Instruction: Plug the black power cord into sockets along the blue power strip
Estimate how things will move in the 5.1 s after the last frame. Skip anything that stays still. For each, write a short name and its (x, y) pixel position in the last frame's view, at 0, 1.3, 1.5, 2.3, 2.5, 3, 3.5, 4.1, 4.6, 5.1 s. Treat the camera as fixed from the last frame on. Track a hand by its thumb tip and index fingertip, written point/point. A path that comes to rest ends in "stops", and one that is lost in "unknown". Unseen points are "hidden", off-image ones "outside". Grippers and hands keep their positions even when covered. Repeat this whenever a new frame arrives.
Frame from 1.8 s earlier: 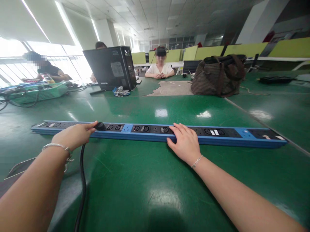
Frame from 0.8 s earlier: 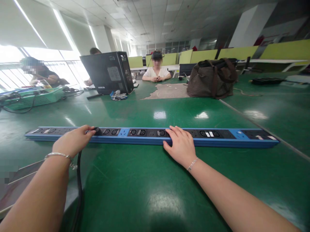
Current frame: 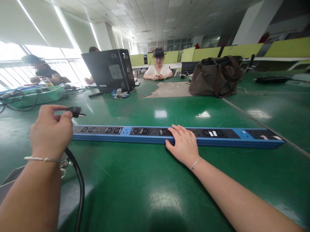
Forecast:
black power cord with plug: (78, 170) (105, 176) (108, 175) (108, 177) (113, 176) (112, 177) (102, 172) (138, 175) stops
left hand: (76, 114)/(70, 112) (127, 128)/(122, 128) (126, 128)/(122, 128) (126, 128)/(123, 128) (127, 129)/(124, 128) (127, 128)/(124, 128) (110, 112)/(108, 111) (152, 127)/(150, 127) stops

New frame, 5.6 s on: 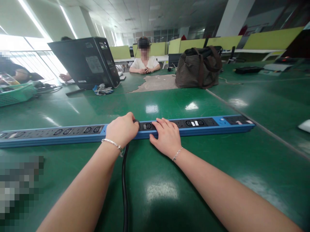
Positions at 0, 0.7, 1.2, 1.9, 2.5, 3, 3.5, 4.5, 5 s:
black power cord with plug: (124, 174) (126, 174) (126, 174) (128, 173) (131, 176) (135, 176) (148, 176) (205, 181) (205, 184)
left hand: (137, 122)/(133, 122) (139, 124)/(137, 123) (125, 128)/(125, 120) (127, 133)/(128, 124) (130, 133)/(128, 124) (130, 132)/(128, 124) (131, 132)/(128, 124) (134, 133)/(128, 123) (134, 132)/(128, 123)
right hand: (152, 134)/(152, 124) (151, 134)/(152, 124) (152, 134)/(152, 124) (133, 127)/(125, 137) (135, 128)/(128, 136) (135, 127)/(129, 138) (136, 116)/(133, 134) (184, 121)/(182, 130) (182, 122)/(182, 131)

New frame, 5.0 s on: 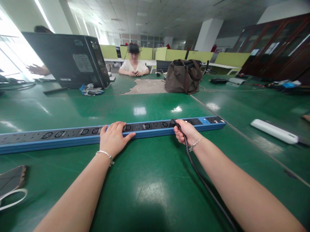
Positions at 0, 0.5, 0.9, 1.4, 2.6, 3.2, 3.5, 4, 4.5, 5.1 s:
black power cord with plug: (196, 170) (197, 174) (194, 174) (194, 169) (231, 175) (231, 178) (224, 178) (217, 174) (216, 174) (234, 175)
right hand: (176, 122)/(176, 130) (176, 122)/(177, 130) (176, 122)/(176, 130) (184, 114)/(182, 125) (201, 119)/(203, 124) (201, 121)/(204, 127) (201, 121)/(201, 128) (202, 120)/(204, 127) (202, 119)/(204, 128) (222, 119)/(227, 127)

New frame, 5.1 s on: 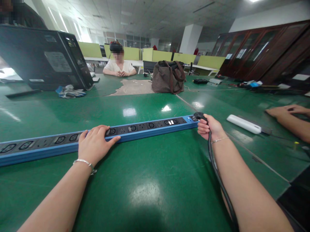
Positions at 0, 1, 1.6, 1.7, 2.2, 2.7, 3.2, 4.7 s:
black power cord with plug: (214, 166) (217, 167) (214, 169) (212, 169) (210, 162) (204, 167) (205, 168) (201, 168)
right hand: (202, 116)/(206, 123) (192, 117)/(196, 122) (192, 117)/(194, 123) (192, 117)/(193, 122) (204, 110)/(203, 118) (190, 115)/(191, 121) (186, 118)/(187, 123) (186, 118)/(185, 124)

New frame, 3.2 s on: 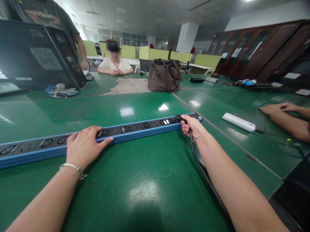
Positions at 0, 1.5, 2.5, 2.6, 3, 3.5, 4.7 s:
black power cord with plug: (200, 168) (196, 168) (193, 165) (186, 169) (174, 170) (173, 172) (172, 173)
right hand: (182, 117)/(183, 122) (181, 117)/(181, 123) (186, 110)/(184, 119) (173, 116)/(172, 123) (161, 120)/(159, 126) (158, 121)/(157, 127) (161, 116)/(158, 126)

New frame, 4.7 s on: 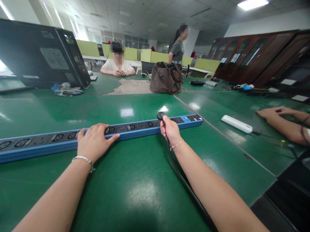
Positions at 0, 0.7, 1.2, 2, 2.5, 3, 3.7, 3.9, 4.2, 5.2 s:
black power cord with plug: (174, 168) (136, 175) (128, 179) (121, 181) (125, 179) (126, 180) (127, 176) (127, 176) (127, 176) (119, 175)
left hand: (117, 133)/(108, 126) (118, 134)/(110, 126) (117, 134)/(110, 126) (115, 133)/(109, 126) (116, 133)/(109, 126) (117, 133)/(109, 126) (118, 134)/(109, 126) (116, 133)/(109, 126) (115, 128)/(113, 140) (123, 126)/(123, 135)
right hand: (164, 116)/(162, 125) (128, 123)/(124, 129) (123, 124)/(118, 132) (121, 124)/(116, 135) (121, 124)/(116, 132) (122, 126)/(117, 134) (146, 128)/(146, 133) (144, 130)/(143, 124) (142, 133)/(141, 123) unknown

